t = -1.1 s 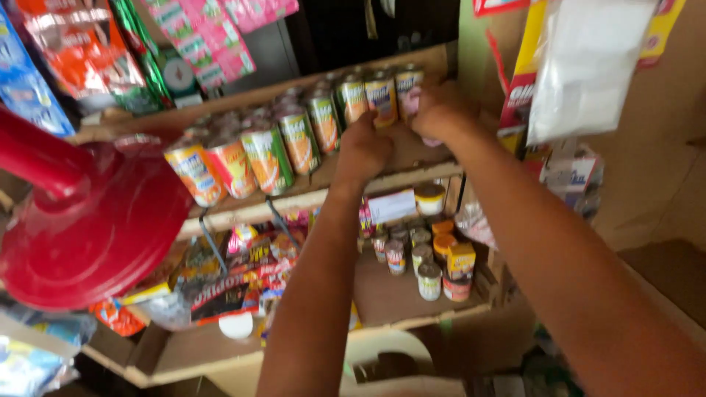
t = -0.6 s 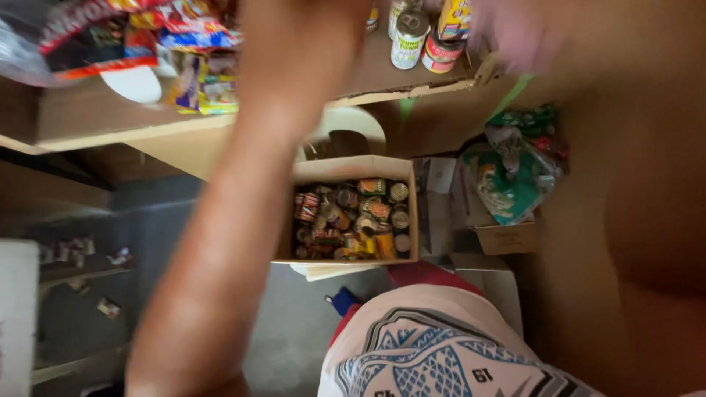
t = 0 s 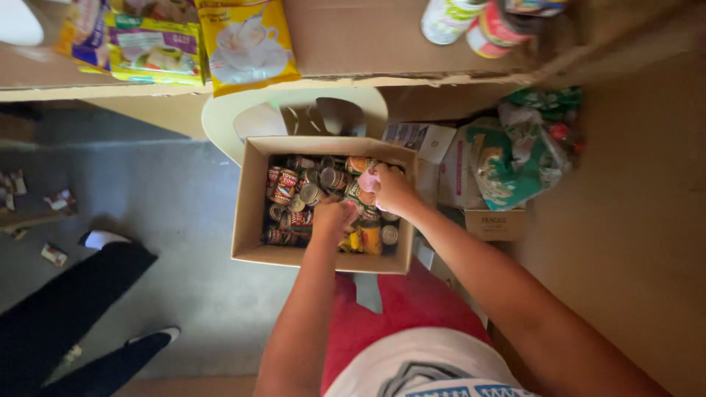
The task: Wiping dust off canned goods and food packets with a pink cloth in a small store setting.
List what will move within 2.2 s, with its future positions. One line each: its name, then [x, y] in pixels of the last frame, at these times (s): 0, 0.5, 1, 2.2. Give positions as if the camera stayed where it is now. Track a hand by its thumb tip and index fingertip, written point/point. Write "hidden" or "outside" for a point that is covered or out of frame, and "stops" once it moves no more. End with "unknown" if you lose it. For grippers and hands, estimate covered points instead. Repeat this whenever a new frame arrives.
pink cloth: [368, 181] [357, 193] [350, 158] hidden
green and orange labeled can: [352, 207] [365, 202] [389, 193] hidden
left hand: [346, 202]/[341, 195] [353, 194]/[346, 193] [378, 170]/[394, 170] unknown
right hand: [372, 185]/[372, 171] [365, 190]/[367, 187] [380, 137]/[376, 151] unknown

